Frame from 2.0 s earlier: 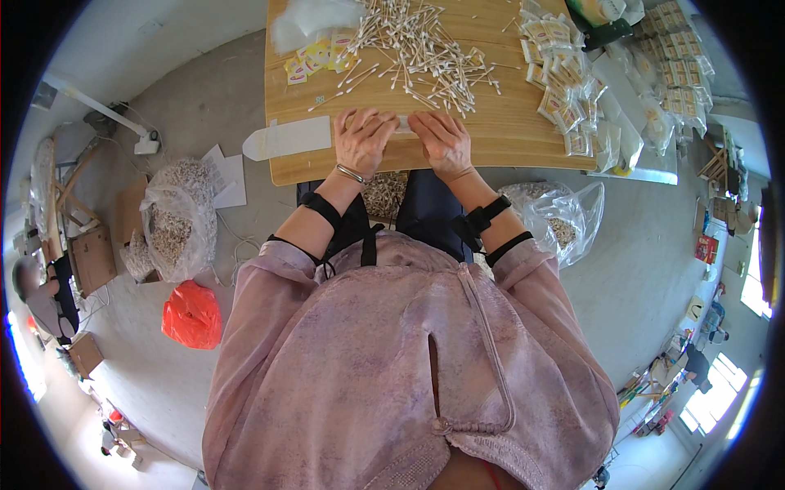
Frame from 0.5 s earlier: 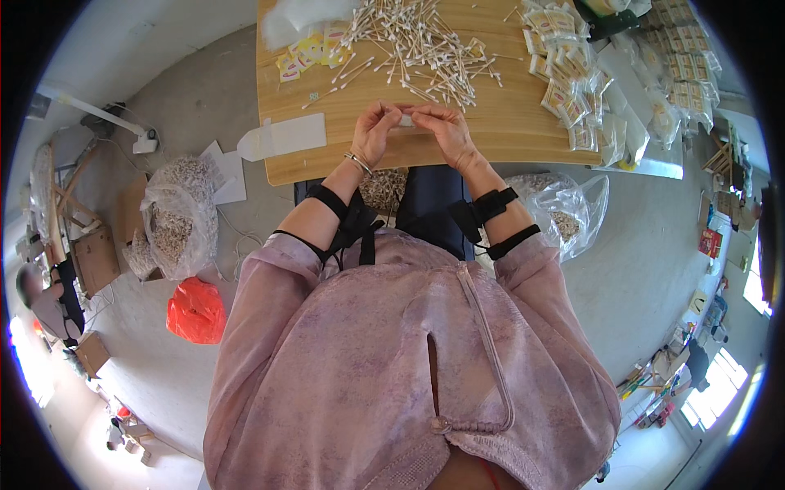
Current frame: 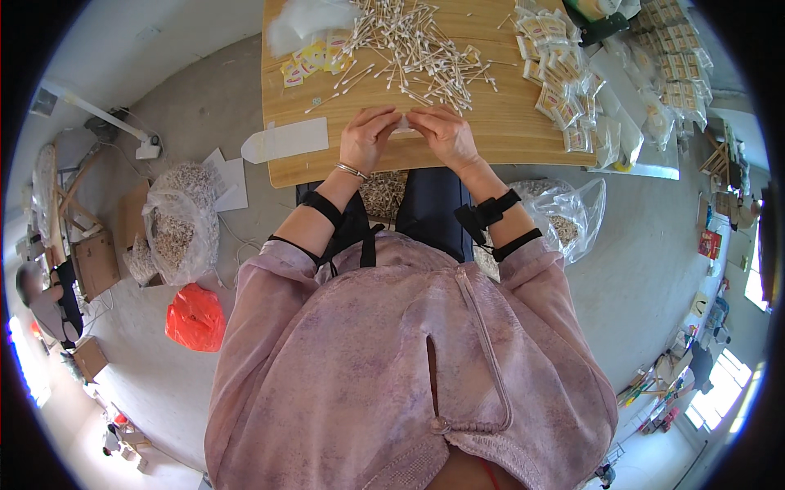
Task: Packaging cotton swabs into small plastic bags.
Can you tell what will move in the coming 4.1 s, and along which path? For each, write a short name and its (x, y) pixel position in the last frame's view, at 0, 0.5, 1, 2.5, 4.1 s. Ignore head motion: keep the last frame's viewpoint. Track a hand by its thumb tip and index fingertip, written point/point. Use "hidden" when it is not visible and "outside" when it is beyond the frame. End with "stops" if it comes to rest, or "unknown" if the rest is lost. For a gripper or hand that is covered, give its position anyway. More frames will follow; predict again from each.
small clear bag of cotton swabs: (402, 124) (404, 125) (401, 124) (428, 178) (418, 147)
left hand: (394, 125)/(397, 116) (385, 135)/(402, 120) (384, 114)/(392, 101) (460, 219)/(459, 192) (376, 129)/(431, 115)
right hand: (414, 127)/(411, 114) (419, 133)/(411, 119) (413, 110)/(415, 111) (414, 131)/(384, 129) (429, 112)/(418, 128)

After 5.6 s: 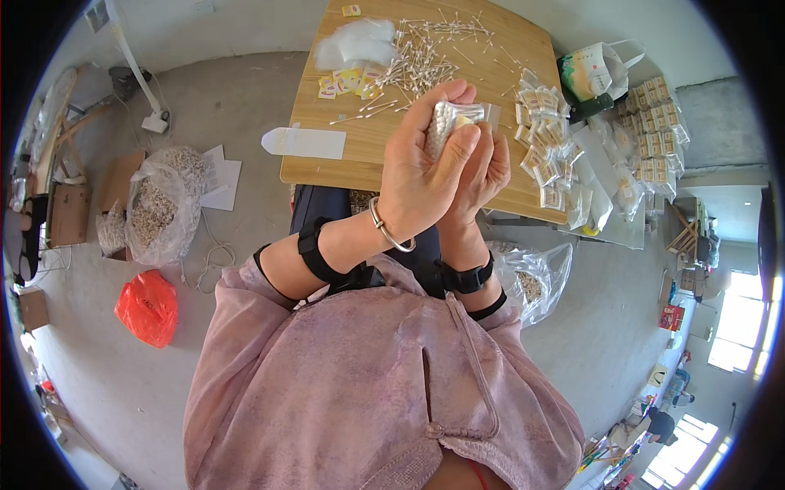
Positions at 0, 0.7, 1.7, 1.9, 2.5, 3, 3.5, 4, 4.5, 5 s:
small clear bag of cotton swabs: (456, 126) (473, 124) (451, 107) (456, 106) (454, 121) (446, 151) (434, 160) (434, 170) (437, 163) (436, 170)
left hand: (486, 143)/(456, 83) (450, 106)/(458, 85) (449, 85)/(448, 90) (452, 83)/(450, 88) (426, 76)/(473, 85) (437, 167)/(455, 134) (443, 194)/(453, 172) (445, 210)/(459, 189) (450, 200)/(456, 177) (451, 201)/(457, 184)
right hand: (484, 128)/(469, 147) (495, 118)/(482, 133) (480, 108)/(485, 93) (482, 105)/(485, 90) (478, 100)/(462, 95) (456, 118)/(436, 115) (443, 124)/(420, 117) (438, 128)/(415, 125) (436, 129)/(415, 130) (437, 136)/(419, 134)

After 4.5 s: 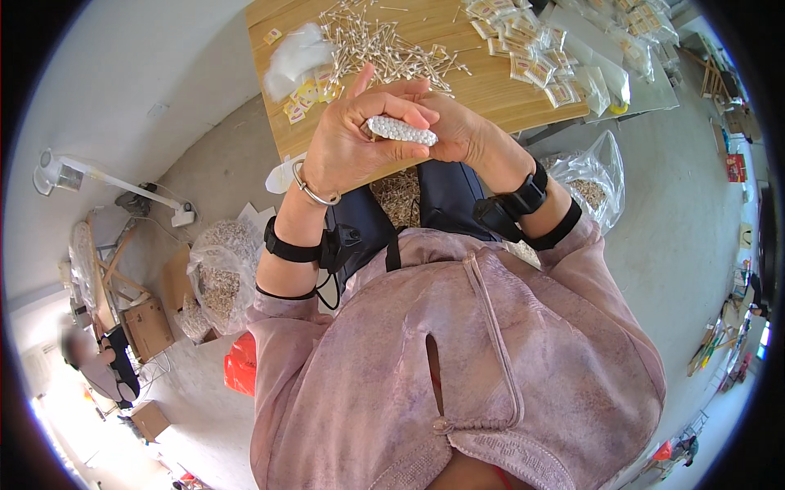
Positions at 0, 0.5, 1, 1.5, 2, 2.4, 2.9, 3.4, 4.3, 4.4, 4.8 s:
small clear bag of cotton swabs: (402, 130) (404, 137) (412, 133) (385, 106) (383, 99) (384, 96) (386, 95) (387, 76) (365, 116) (368, 119) (382, 141)
left hand: (429, 158)/(420, 134) (434, 158)/(427, 140) (406, 156)/(401, 120) (369, 95)/(385, 66) (347, 74)/(384, 59) (356, 74)/(382, 46) (342, 63)/(390, 40) (439, 91)/(365, 34) (380, 121)/(369, 103) (376, 125)/(368, 109) (385, 148)/(379, 134)
right hand: (388, 97)/(369, 111) (389, 105)/(370, 114) (383, 107)/(372, 117) (378, 82)/(368, 94) (383, 68)/(371, 82) (387, 61)/(374, 74) (390, 55)/(375, 67) (392, 52)/(376, 61) (372, 113)/(362, 105) (375, 123)/(364, 110) (393, 148)/(390, 135)

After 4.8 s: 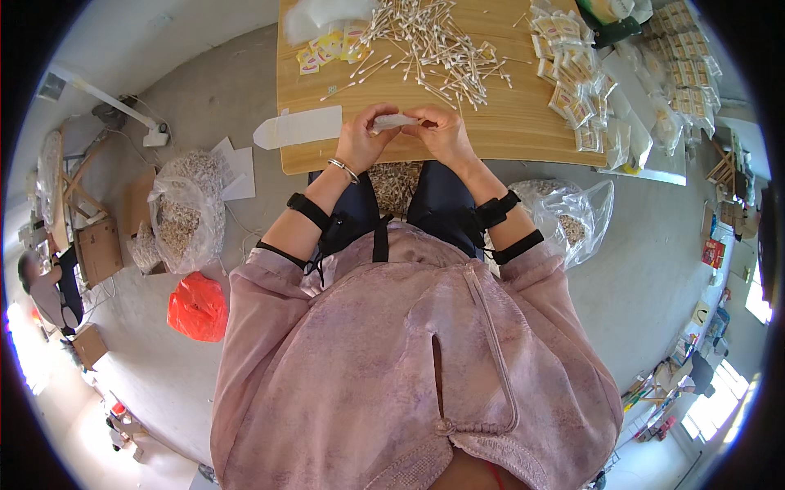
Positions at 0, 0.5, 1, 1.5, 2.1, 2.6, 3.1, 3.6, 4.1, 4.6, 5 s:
small clear bag of cotton swabs: (395, 121) (395, 140) (400, 137) stops
left hand: (396, 129)/(394, 113) (396, 147)/(396, 129) (398, 143)/(395, 137) (397, 140)/(392, 134) (398, 140)/(390, 135) (394, 136)/(389, 134) (395, 134)/(393, 132) (395, 128)/(394, 127) (404, 131)/(401, 126) (394, 131)/(392, 130) (397, 134)/(398, 131)

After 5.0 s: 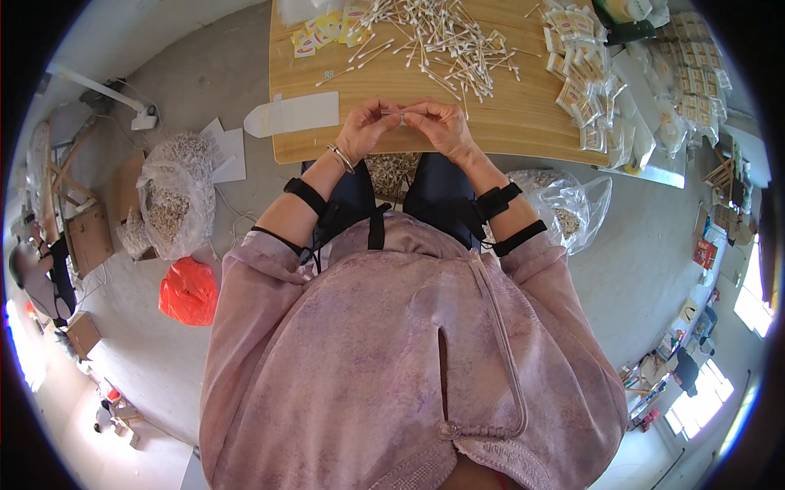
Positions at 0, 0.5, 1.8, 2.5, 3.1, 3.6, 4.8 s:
small clear bag of cotton swabs: (402, 119) (404, 111) (402, 105) (402, 102) (404, 107) (401, 104) (403, 101)
left hand: (397, 120)/(397, 116) (392, 110)/(398, 103) (387, 113)/(399, 103) (387, 114)/(400, 102) (402, 103)/(397, 97) (396, 100)/(396, 100) (396, 99)/(395, 98)
right hand: (406, 118)/(401, 114) (419, 109)/(413, 101) (418, 119)/(407, 101) (418, 121)/(407, 102) (408, 106)/(410, 100) (406, 102)/(403, 102) (406, 100)/(402, 98)

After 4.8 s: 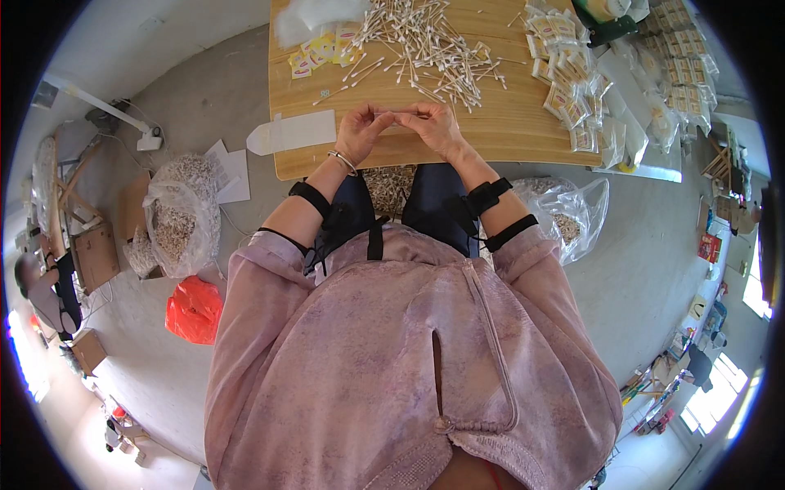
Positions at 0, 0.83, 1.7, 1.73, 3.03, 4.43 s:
left hand: (391, 116)/(389, 115) (386, 122)/(387, 120) (393, 128)/(391, 121) (393, 129)/(390, 121) (399, 130)/(394, 119) (382, 115)/(382, 87)
right hand: (400, 116)/(396, 115) (399, 121)/(395, 120) (399, 124)/(399, 121) (399, 123)/(399, 121) (401, 126)/(402, 120) (412, 97)/(411, 104)

